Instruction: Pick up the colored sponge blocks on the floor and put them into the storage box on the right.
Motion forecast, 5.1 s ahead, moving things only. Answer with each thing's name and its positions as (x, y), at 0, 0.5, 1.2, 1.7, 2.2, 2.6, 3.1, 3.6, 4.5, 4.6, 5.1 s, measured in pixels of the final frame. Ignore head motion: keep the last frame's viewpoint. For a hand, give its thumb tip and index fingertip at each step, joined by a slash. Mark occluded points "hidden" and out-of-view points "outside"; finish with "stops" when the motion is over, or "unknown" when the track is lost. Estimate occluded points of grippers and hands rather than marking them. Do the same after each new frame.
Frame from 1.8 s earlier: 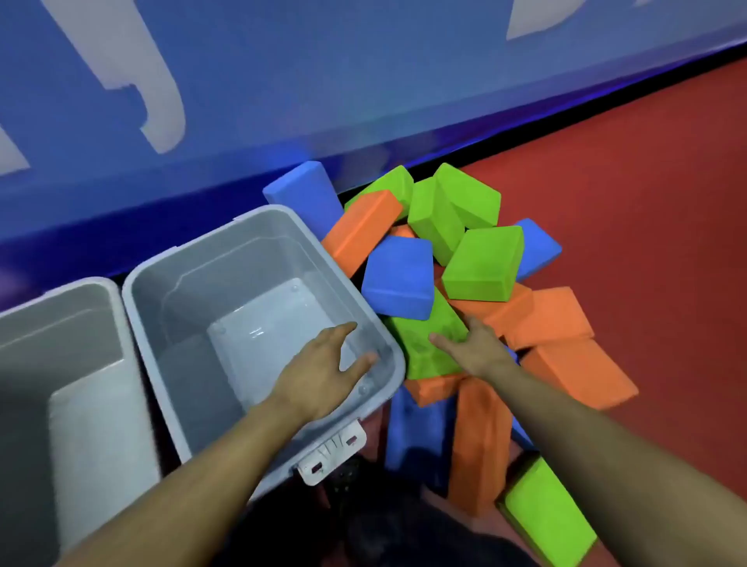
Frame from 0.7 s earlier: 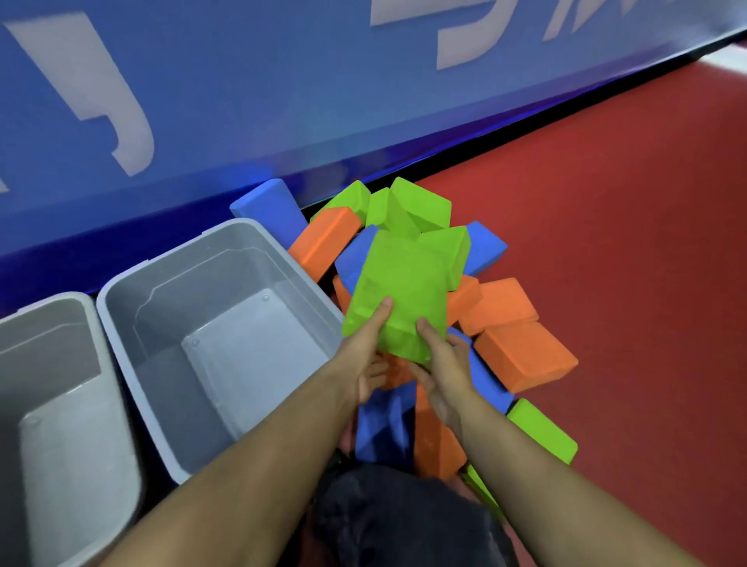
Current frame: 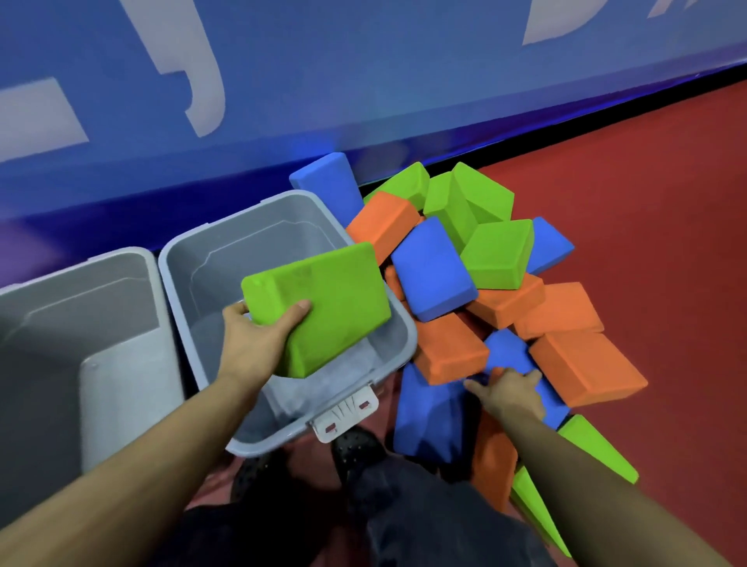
green sponge block: (321, 306) (253, 346) (288, 391) (283, 385) stops
orange sponge block: (495, 450) (443, 293) (326, 312) (231, 303) stops
orange sponge block: (449, 346) (449, 346) (449, 346) (449, 346) (446, 342) (471, 357) (470, 300) (345, 269) (306, 281) (299, 283) (248, 305)
blue sponge block: (430, 415) (430, 415) (430, 415) (430, 415) (430, 415) (430, 415) (430, 415) (430, 415) (431, 402) (449, 393) (359, 272)
left hand: (305, 303)/(259, 306) (260, 344)/(214, 311) (284, 360)/(268, 331) (354, 338)/(338, 313) (373, 342)/(356, 315) (437, 353)/(410, 302) (459, 348)/(442, 275) (360, 282)/(318, 253) (311, 284)/(288, 288) (305, 285)/(281, 290) (256, 292)/(228, 300)
right hand: (463, 382)/(493, 383) (419, 306)/(448, 300) (351, 326)/(354, 314) (450, 341)/(488, 341) (443, 337)/(481, 357) (454, 332)/(513, 332) (435, 302)/(506, 274) (427, 362)/(466, 345) (430, 408)/(464, 424) (449, 397)/(485, 412) (359, 298)/(397, 280)

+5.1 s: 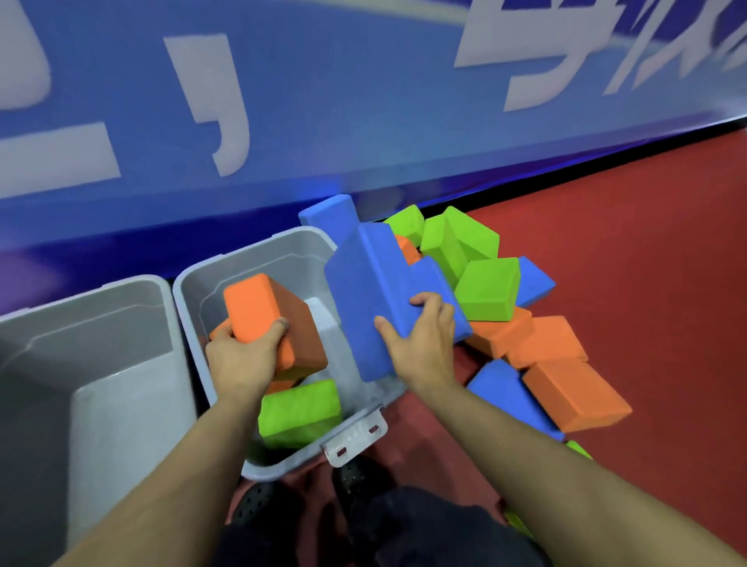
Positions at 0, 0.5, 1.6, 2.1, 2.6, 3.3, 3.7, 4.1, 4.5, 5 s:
orange sponge block: (275, 326) (287, 340) (311, 346) stops
blue sponge block: (373, 299) (342, 359) (338, 335) stops
blue sponge block: (441, 292) (441, 292) (428, 302) (427, 329) (424, 332) (475, 355) (460, 369) (455, 378) (452, 373) (436, 334)
green sponge block: (577, 450) (577, 450) (577, 450) (577, 450) (577, 450) (577, 450) (577, 450) (577, 450) (580, 467) (543, 455)
left hand: (286, 313)/(256, 322) (303, 344)/(258, 339) (399, 324)/(382, 300) (402, 337)/(384, 316) (397, 337)/(380, 321) (468, 345)/(428, 302) (475, 361)/(437, 338) (469, 370)/(438, 343) (466, 361)/(432, 337) (453, 324)/(404, 299)
right hand: (378, 321)/(411, 305) (358, 366)/(373, 356) (441, 326)/(467, 321) (423, 338)/(452, 336) (418, 331)/(445, 351) (490, 362)/(480, 323) (526, 465)/(551, 444) (505, 476)/(568, 510) (512, 492)/(580, 519) (509, 434)/(543, 465)

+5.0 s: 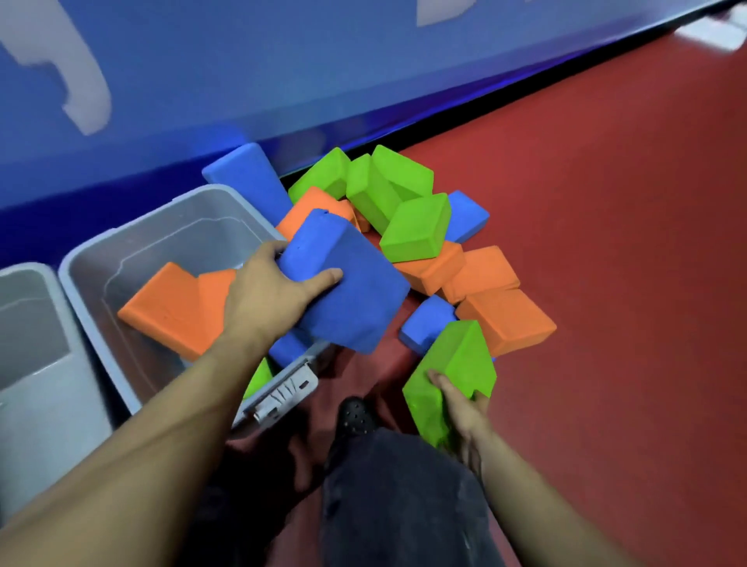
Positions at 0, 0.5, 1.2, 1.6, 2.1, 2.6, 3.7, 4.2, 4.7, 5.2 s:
blue sponge block: (344, 281) (100, 251) (95, 277) (151, 254) (148, 313) (178, 317) stops
green sponge block: (451, 381) (283, 255) (212, 248) (232, 252) stops
orange sponge block: (508, 319) (508, 319) (508, 319) (508, 319) (508, 319) (508, 319) (503, 316) (492, 280) (365, 208) (352, 245)
left hand: (342, 267)/(295, 248) (45, 248)/(30, 297) (46, 271)/(43, 322) (78, 263)/(107, 291) (23, 303)/(74, 325) (213, 277)/(200, 277) (396, 289)/(384, 285) (411, 277)/(397, 274) (368, 237)/(362, 261) (358, 253)/(343, 284)
right hand: (428, 367)/(469, 388) (245, 296)/(314, 254) (175, 243)/(193, 250) (129, 273)/(191, 240) (136, 350)/(165, 320) (277, 293)/(290, 271) (490, 325)/(494, 342) (479, 279)/(466, 288) (379, 275)/(372, 268) (425, 314)/(455, 302)

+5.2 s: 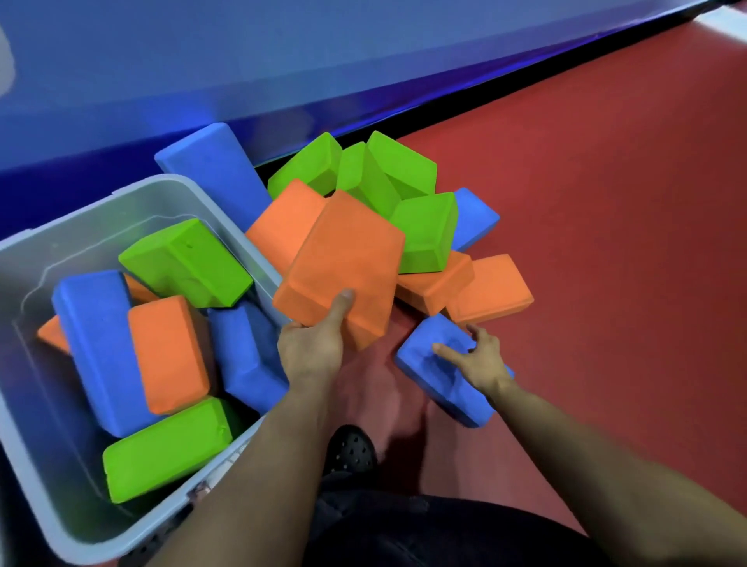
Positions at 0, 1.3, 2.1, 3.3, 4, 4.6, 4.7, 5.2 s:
orange sponge block: (341, 269) (351, 266) (52, 243) (12, 261) (138, 218) (151, 212) stops
blue sponge block: (449, 368) (445, 344) (351, 233) (215, 321) (201, 344) stops
orange sponge block: (435, 284) (435, 284) (435, 284) (435, 284) (435, 284) (435, 284) (435, 284) (417, 300)
left hand: (349, 283)/(329, 314) (355, 280)/(336, 312) outside outside outside/(31, 268) (303, 264)/(304, 266) (341, 271)/(339, 274) (401, 310)/(398, 311)
right hand: (429, 349)/(464, 330) (461, 340)/(472, 360) (349, 254)/(393, 290) (152, 395)/(214, 358) (143, 360)/(199, 388) (386, 288)/(419, 285) (412, 288)/(448, 285) (440, 289)/(465, 298)

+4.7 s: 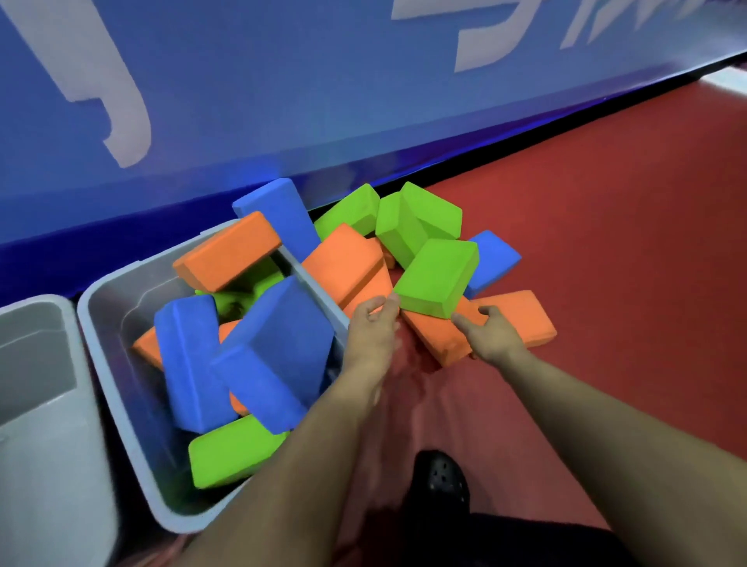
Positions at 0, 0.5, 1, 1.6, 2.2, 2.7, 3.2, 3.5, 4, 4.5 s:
orange sponge block: (444, 332) (448, 328) (438, 353) (432, 355) (446, 354) (449, 331) (84, 299) outside (71, 312) (86, 343)
green sponge block: (437, 277) (437, 277) (437, 277) (437, 277) (453, 286) (511, 237) (333, 236) (271, 232) (199, 237) (170, 260)
left hand: (395, 296)/(391, 299) (437, 334)/(433, 335) (438, 335)/(407, 371) (433, 350)/(401, 374) (441, 347)/(407, 368) (435, 317)/(387, 324) (35, 334)/(43, 350) outside (125, 356)/(86, 324) (96, 373)/(86, 351)
right hand: (448, 313)/(478, 313) (468, 319)/(491, 328) (448, 363)/(439, 380) (455, 328)/(449, 350) (453, 310)/(455, 318) (492, 278)/(492, 288) (344, 257)/(321, 280) (263, 259)/(268, 272) (196, 266)/(247, 256) (139, 291)/(204, 266)

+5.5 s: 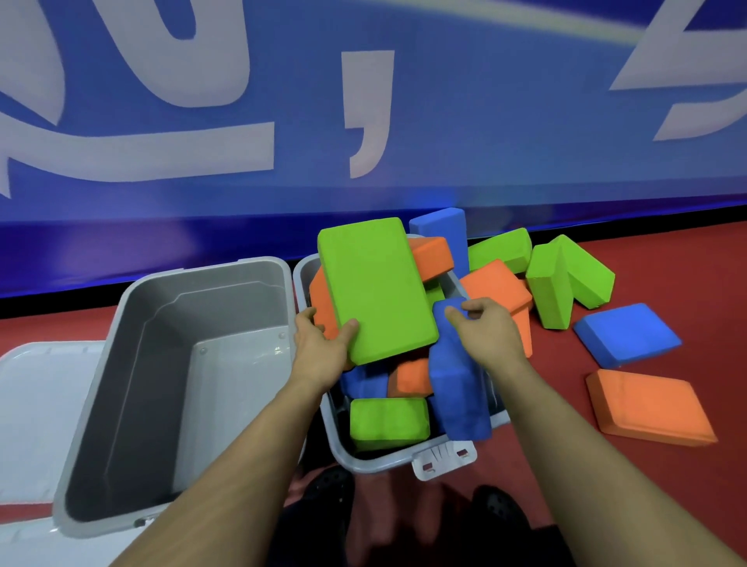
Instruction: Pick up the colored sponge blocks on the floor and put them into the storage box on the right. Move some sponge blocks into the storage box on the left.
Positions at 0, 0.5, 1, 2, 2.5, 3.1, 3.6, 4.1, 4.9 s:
blue sponge block: (459, 369) (443, 368) stops
orange sponge block: (650, 407) (650, 407) (654, 406) hidden hidden hidden (480, 309) (199, 369) (228, 458)
orange sponge block: (497, 288) (497, 288) (497, 288) (497, 288) hidden hidden (532, 128) (190, 267) (249, 409)
left hand: (360, 315)/(314, 306) (522, 327)/(512, 308) (591, 366)/(569, 362) unknown
right hand: (448, 309)/(462, 309) (551, 335)/(566, 333) (621, 378)/(649, 379) unknown

